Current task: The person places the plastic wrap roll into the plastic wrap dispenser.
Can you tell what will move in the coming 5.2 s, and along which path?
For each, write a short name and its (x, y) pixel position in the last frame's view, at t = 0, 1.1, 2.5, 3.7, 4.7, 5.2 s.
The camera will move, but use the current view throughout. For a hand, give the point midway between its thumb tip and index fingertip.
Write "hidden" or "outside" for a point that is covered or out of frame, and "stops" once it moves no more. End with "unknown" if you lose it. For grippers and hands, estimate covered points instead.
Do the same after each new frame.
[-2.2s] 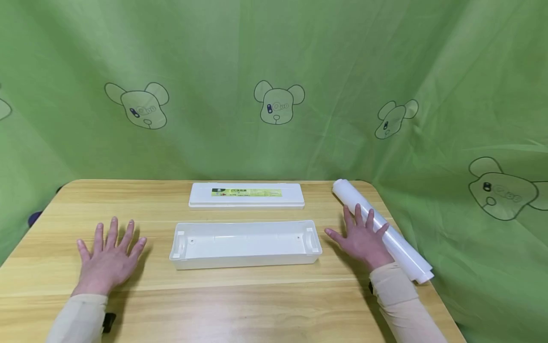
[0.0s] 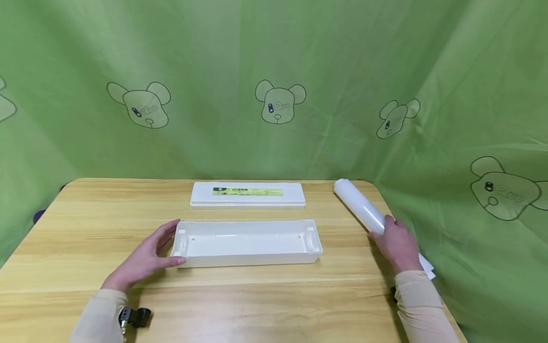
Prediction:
plastic wrap roll: (382, 227) (383, 225) (364, 216) (349, 213) (332, 211) (321, 213)
right hand: (389, 227) (392, 222) (373, 213) (359, 210) (345, 211) (336, 211)

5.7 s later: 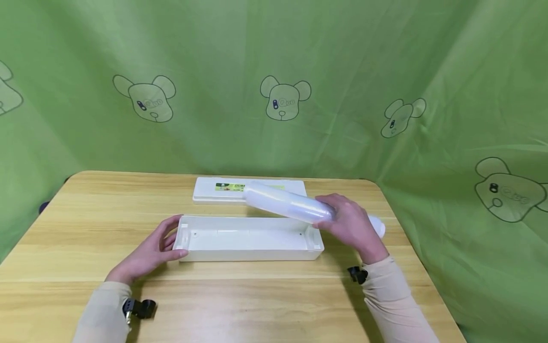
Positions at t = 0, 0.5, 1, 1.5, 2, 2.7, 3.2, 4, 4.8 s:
plastic wrap roll: (313, 211) (305, 212) (299, 213) (292, 216) (286, 218) (277, 221) (269, 222) (259, 225) (255, 228)
right hand: (328, 210) (320, 211) (315, 213) (308, 215) (303, 217) (293, 219) (286, 221) (277, 223) (273, 227)

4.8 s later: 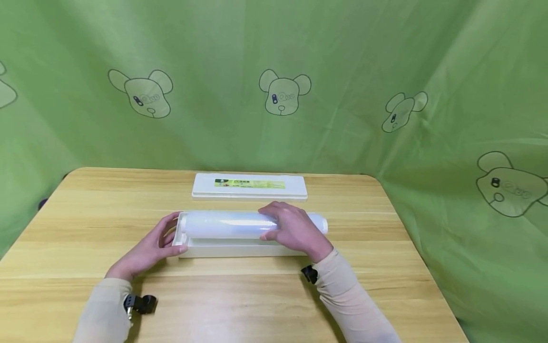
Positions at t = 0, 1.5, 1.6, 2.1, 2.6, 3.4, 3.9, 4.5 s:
right hand: (273, 223) (268, 228) (269, 228) (269, 229) (268, 230) (270, 228) (280, 216) (298, 206)

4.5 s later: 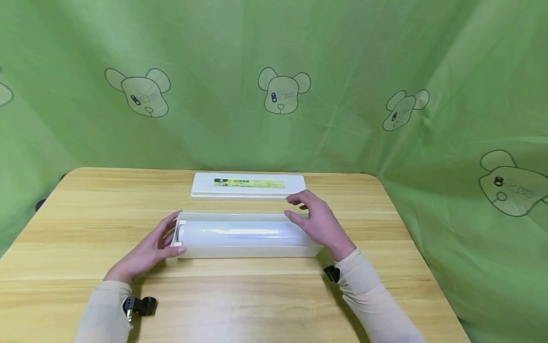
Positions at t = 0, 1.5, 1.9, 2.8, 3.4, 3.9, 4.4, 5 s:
right hand: (298, 206) (319, 192) (318, 188) (313, 182) (313, 184) (310, 184) (307, 187) (310, 190)

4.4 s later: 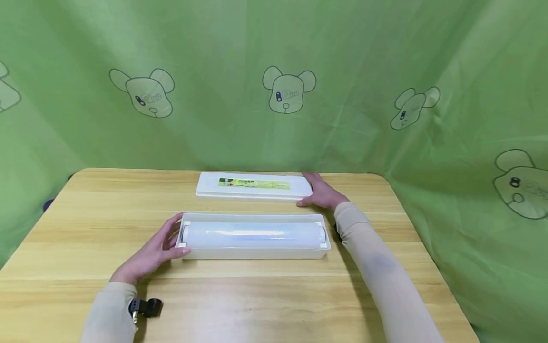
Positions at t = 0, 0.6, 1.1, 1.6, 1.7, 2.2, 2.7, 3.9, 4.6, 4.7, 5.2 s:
right hand: (313, 188) (315, 190) (317, 192) (319, 192) (319, 191) (322, 189) (324, 190) (323, 192) stops

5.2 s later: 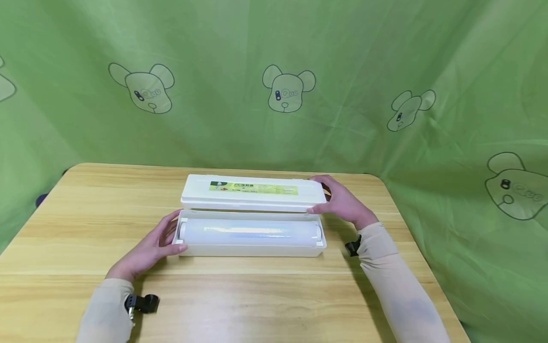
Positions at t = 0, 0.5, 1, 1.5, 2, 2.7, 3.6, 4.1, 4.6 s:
white dispenser lid with green label: (253, 191) (253, 192) (251, 193) (251, 196) (251, 199) (253, 204) (252, 215) (252, 220) (251, 222)
right hand: (321, 194) (322, 196) (321, 197) (322, 198) (324, 198) (328, 205) (328, 218) (327, 223) (324, 224)

